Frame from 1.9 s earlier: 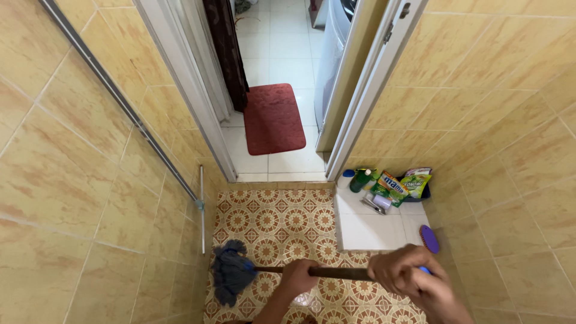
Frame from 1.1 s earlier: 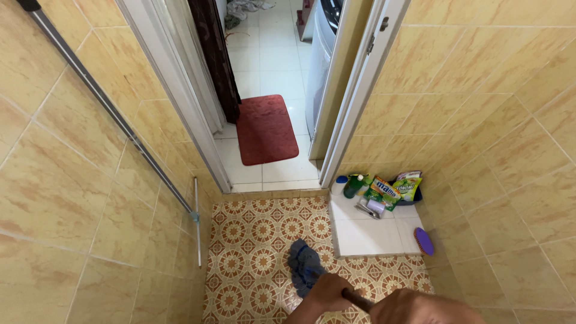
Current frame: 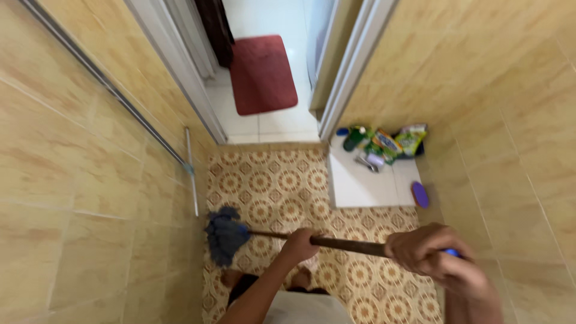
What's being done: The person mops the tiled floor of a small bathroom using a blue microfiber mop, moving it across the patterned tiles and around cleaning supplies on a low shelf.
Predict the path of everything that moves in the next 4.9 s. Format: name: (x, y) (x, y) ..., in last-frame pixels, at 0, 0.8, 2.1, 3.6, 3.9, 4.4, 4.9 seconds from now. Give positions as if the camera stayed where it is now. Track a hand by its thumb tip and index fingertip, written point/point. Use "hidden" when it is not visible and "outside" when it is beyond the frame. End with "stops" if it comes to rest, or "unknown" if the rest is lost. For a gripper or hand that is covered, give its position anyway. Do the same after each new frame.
blue microfiber mop with brown handle: (326, 242) (338, 256) (234, 215) (306, 288) (260, 228) (290, 269) (294, 314)
left hand: (321, 243)/(314, 245) (352, 260)/(334, 269) (247, 209)/(237, 214) (308, 281)/(295, 279) (264, 225)/(260, 226) (298, 267)/(281, 265) (307, 317)/(293, 307)
right hand: (429, 269)/(423, 266) outside (260, 273)/(276, 280) unknown

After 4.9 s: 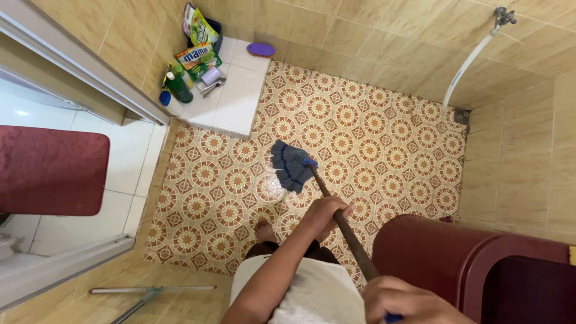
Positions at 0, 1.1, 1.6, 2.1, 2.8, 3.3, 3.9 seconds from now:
blue microfiber mop with brown handle: (345, 227) (257, 197) (323, 197) (390, 234) (360, 214) (253, 196) (276, 206)
left hand: (351, 209)/(340, 219) (253, 179)/(247, 185) (320, 184)/(315, 190) (392, 225)/(373, 230) (356, 207)/(344, 215) (252, 190)/(244, 197) (282, 193)/(268, 204)
right hand: outside (307, 223)/(328, 266) (455, 240)/(463, 280) outside (546, 314)/(525, 314) (335, 230)/(328, 231) (368, 252)/(357, 256)

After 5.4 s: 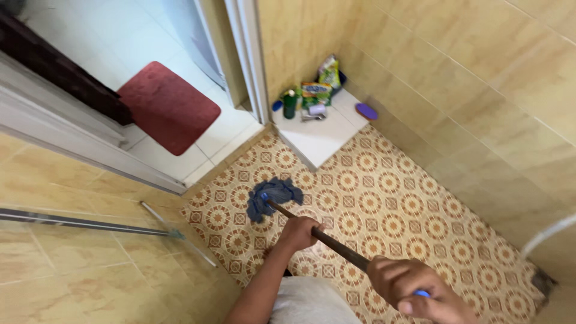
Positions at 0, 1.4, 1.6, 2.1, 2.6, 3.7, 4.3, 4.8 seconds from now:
blue microfiber mop with brown handle: (325, 238) (342, 184) (336, 184) (293, 168) (256, 169) (257, 124) (294, 106) (261, 135)
left hand: (325, 227)/(313, 238) (347, 191)/(345, 197) (336, 190)/(334, 197) (297, 171)/(294, 180) (269, 166)/(267, 179) (266, 134)/(266, 146) (301, 113)/(301, 126) (273, 149)/(271, 154)
right hand: (404, 308)/(413, 306) (373, 139)/(399, 150) (369, 149)/(393, 154) (322, 159)/(341, 161) (271, 164)/(293, 157) (289, 50)/(318, 57) (335, 73)/(347, 72) (321, 81)/(327, 87)

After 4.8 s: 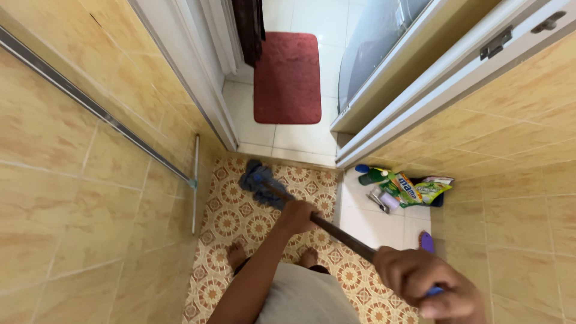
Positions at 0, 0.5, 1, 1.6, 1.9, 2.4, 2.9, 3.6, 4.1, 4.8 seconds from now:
blue microfiber mop with brown handle: (322, 223) (279, 219) (336, 230) (353, 246) (318, 234) (300, 231) (357, 250) (326, 241) (277, 237) (342, 279)
left hand: (318, 222)/(313, 223) (282, 206)/(271, 218) (344, 220)/(332, 231) (350, 242)/(343, 241) (314, 232)/(309, 234) (299, 224)/(294, 230) (364, 246)/(352, 252) (317, 243)/(315, 240) (279, 237)/(277, 237) (344, 265)/(338, 271)
right hand: (430, 312)/(426, 301) (330, 269)/(342, 271) (379, 287)/(383, 283) outside/(460, 310) (424, 273)/(424, 274) (386, 248)/(399, 260) (406, 283)/(399, 286) (436, 286)/(440, 281) (357, 248)/(363, 261) (439, 316)/outside

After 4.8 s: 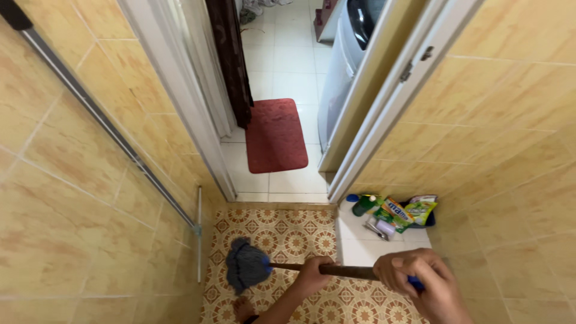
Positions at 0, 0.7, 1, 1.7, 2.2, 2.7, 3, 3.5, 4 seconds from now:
blue microfiber mop with brown handle: (330, 269) (390, 312) (361, 305) (282, 298) (334, 300) (359, 323) outside (319, 311) (290, 297)
left hand: (337, 268)/(332, 276) (386, 306)/(374, 313) (353, 303)/(346, 306) (283, 287)/(275, 298) (334, 291)/(330, 302) (367, 323)/(362, 321) (358, 321)/(353, 323) (315, 307)/(313, 303) (289, 293)/(286, 292)
right hand: (400, 260)/(416, 290) outside outside (352, 317)/(359, 323) outside outside outside outside (364, 306)/(374, 315)

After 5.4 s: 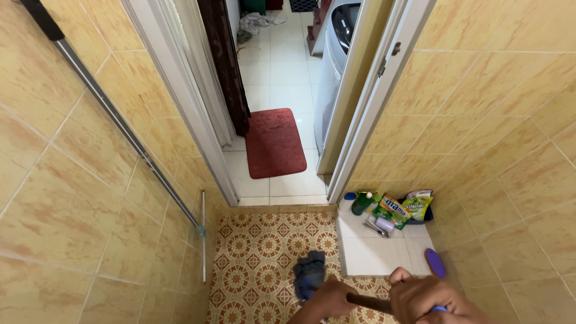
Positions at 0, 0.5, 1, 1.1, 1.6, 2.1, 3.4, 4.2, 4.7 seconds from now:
blue microfiber mop with brown handle: (356, 299) (308, 281) (288, 255) (295, 253) (332, 257) (327, 269) (343, 278) (325, 272) (297, 273)
left hand: (357, 303)/(351, 307) (306, 285)/(304, 286) (293, 258)/(291, 265) (302, 256)/(301, 263) (349, 258)/(348, 266) (333, 275)/(328, 278) (347, 282)/(347, 287) (325, 279)/(322, 280) (297, 277)/(294, 279)
right hand: (423, 323)/(432, 323) (384, 280)/(384, 288) (333, 221)/(344, 242) (335, 216)/(348, 238) (331, 229)/(339, 247) (376, 252)/(392, 265) (386, 276)/(382, 283) (410, 290)/(413, 292) (362, 274)/(373, 282)

